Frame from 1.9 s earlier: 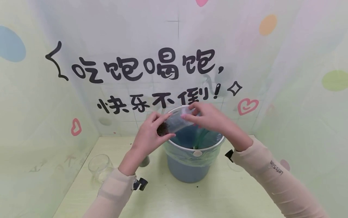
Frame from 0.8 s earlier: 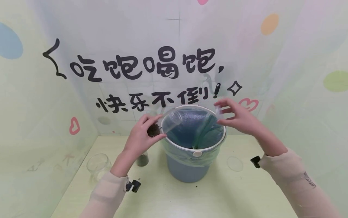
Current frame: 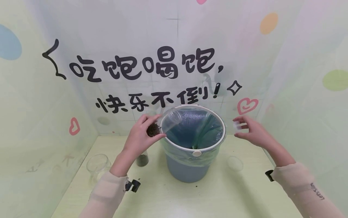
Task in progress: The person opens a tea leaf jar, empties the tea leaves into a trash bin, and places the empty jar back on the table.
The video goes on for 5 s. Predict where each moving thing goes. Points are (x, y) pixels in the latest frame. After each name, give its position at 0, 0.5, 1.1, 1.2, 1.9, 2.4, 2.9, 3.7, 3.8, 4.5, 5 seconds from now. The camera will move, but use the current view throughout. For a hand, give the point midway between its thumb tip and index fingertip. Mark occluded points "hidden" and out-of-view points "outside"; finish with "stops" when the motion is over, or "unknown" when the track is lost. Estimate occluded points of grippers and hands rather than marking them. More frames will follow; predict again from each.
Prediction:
small clear tea jar: (164, 123) (163, 123) (162, 123) (162, 123) (159, 124) (158, 123) (157, 122) (163, 83) (166, 84) (174, 84) (176, 88)
small clear jar lid: (238, 127) (243, 140) (244, 157) (244, 164) (244, 173) (247, 177) stops
left hand: (159, 125) (158, 126) (157, 126) (157, 126) (154, 126) (154, 126) (153, 124) (155, 88) (158, 88) (162, 83) (164, 87)
right hand: (229, 127) (233, 139) (238, 157) (239, 163) (239, 173) (231, 143) (213, 125) (212, 131) stops

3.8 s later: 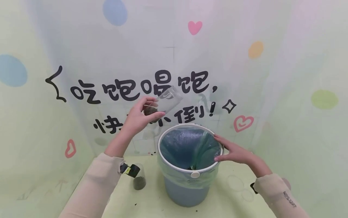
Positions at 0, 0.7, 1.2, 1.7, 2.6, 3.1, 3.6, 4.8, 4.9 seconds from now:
small clear tea jar: (163, 103) (171, 103) (173, 107) (174, 110) (172, 112) (172, 114) (172, 114) stops
left hand: (155, 107) (159, 103) (162, 106) (163, 106) (161, 107) (162, 109) (163, 108) stops

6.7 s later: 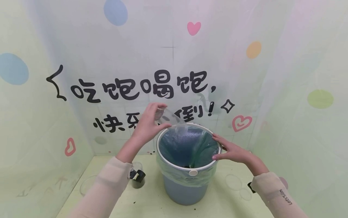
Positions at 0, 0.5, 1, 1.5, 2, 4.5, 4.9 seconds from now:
small clear tea jar: (171, 119) (172, 117) (160, 107) (145, 111) (114, 134) (117, 188) (117, 188)
left hand: (165, 116) (159, 117) (154, 113) (141, 116) (114, 136) unknown

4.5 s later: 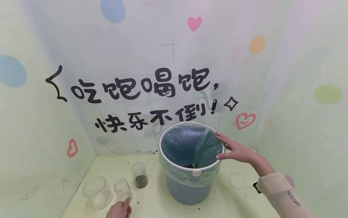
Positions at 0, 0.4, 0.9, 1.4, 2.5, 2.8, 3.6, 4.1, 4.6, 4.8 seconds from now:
small clear tea jar: (140, 176) (140, 176) (140, 176) (140, 175) (141, 174) (142, 172) (140, 163) (137, 158) (134, 154) (134, 153)
small clear jar lid: (138, 168) (138, 168) (138, 168) (138, 167) (139, 164) (139, 162) (137, 153) (134, 147) (132, 143) (132, 141)

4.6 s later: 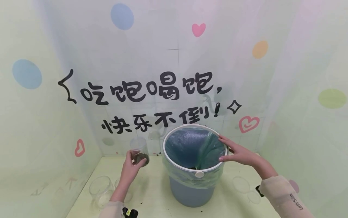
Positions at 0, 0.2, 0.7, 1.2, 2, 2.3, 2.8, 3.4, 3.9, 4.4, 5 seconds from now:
small clear tea jar: (140, 153) (140, 152) (140, 147) (143, 139) (144, 132) (146, 131) (153, 129) (162, 125) (171, 125) (173, 127) (174, 127)
small clear jar lid: (138, 142) (138, 141) (139, 135) (143, 127) (145, 120) (147, 119) (156, 118) (167, 114) (178, 116) (180, 117) (183, 119)
left hand: (137, 154) (137, 153) (137, 148) (140, 141) (142, 134) (144, 132) (148, 129) (158, 126) (165, 128) (167, 130) (169, 131)

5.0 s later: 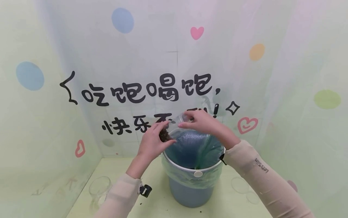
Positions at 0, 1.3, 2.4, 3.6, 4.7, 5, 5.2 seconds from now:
small clear tea jar: (173, 128) (174, 129) (175, 132) (171, 134) (168, 134) stops
small clear jar lid: (182, 120) (184, 122) (186, 125) (189, 124) (232, 135) (235, 145) (236, 151)
left hand: (168, 131) (168, 132) (168, 134) (165, 136) (162, 137) stops
right hand: (176, 121) (176, 122) (178, 123) (182, 124) (220, 136) (224, 144) (225, 151)

